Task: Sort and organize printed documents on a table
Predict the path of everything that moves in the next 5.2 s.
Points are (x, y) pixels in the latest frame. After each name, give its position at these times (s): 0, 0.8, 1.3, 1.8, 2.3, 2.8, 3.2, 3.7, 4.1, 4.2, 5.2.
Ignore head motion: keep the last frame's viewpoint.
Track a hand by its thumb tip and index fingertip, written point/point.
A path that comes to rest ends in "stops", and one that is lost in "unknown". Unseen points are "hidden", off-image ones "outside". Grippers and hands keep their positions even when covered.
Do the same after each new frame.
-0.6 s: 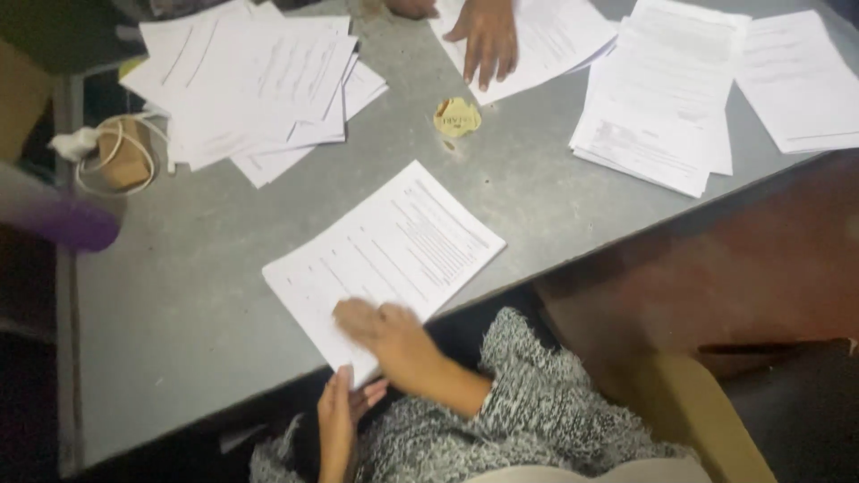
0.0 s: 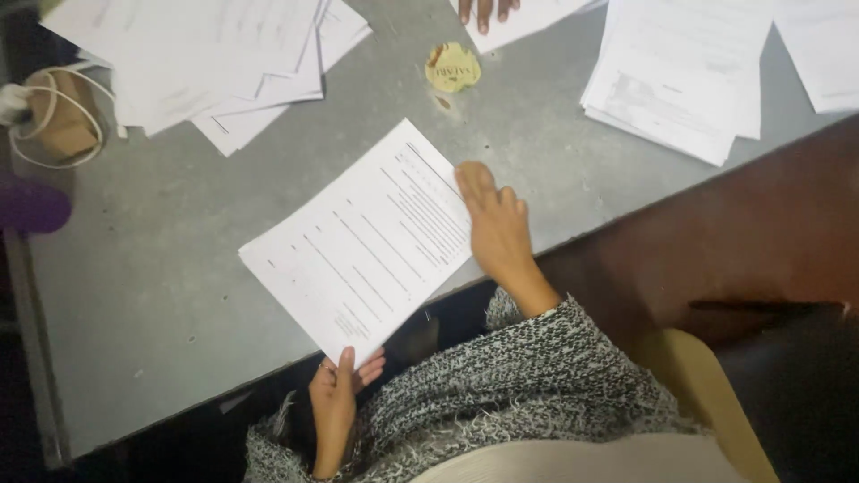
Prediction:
stack of printed question papers: (365, 239) (346, 332) (384, 316) (389, 261) (410, 251) (390, 206) (395, 254) (390, 253) (355, 266) (344, 278) (135, 301)
long wooden block: (474, 188) (513, 205) stops
left hand: (348, 349)/(359, 341) (255, 438)/(273, 438) (265, 409)/(276, 399) (265, 356)/(213, 341) (275, 345)/(243, 329) (286, 349)/(265, 322) (255, 337)/(281, 325) (225, 341)/(277, 322) (331, 339)/(327, 325) (312, 349)/(309, 330) outside/(18, 480)
right hand: (484, 215)/(460, 168) (484, 262)/(495, 289) (448, 337)/(443, 313) (451, 267)/(458, 210) (452, 243)/(475, 221) (462, 263)/(468, 235) (472, 271)/(463, 255) (473, 264)/(468, 258) (411, 338)/(408, 307) (417, 328)/(407, 300) (188, 354)/(199, 321)

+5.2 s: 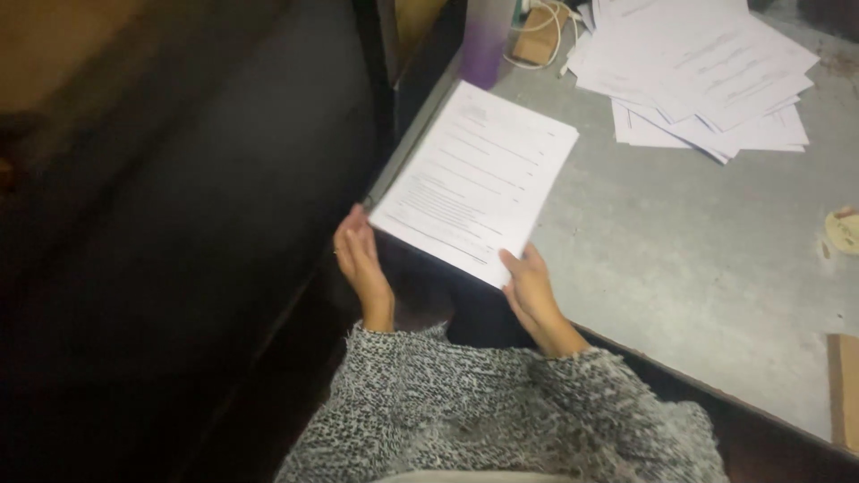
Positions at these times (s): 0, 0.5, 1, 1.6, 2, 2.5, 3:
stack of printed question papers: (474, 181) (463, 180) (459, 172) stops
long wooden block: (846, 389) (846, 389) outside outside outside outside outside
left hand: (346, 231)/(350, 217) (386, 235)/(376, 218) (454, 259)/(446, 243) (627, 289)/(631, 273) (632, 284)/(630, 269) (632, 286)/(630, 281) (630, 287)/(633, 285)
right hand: (494, 246)/(504, 231) (514, 245)/(511, 236) (840, 417)/outside outside outside outside outside

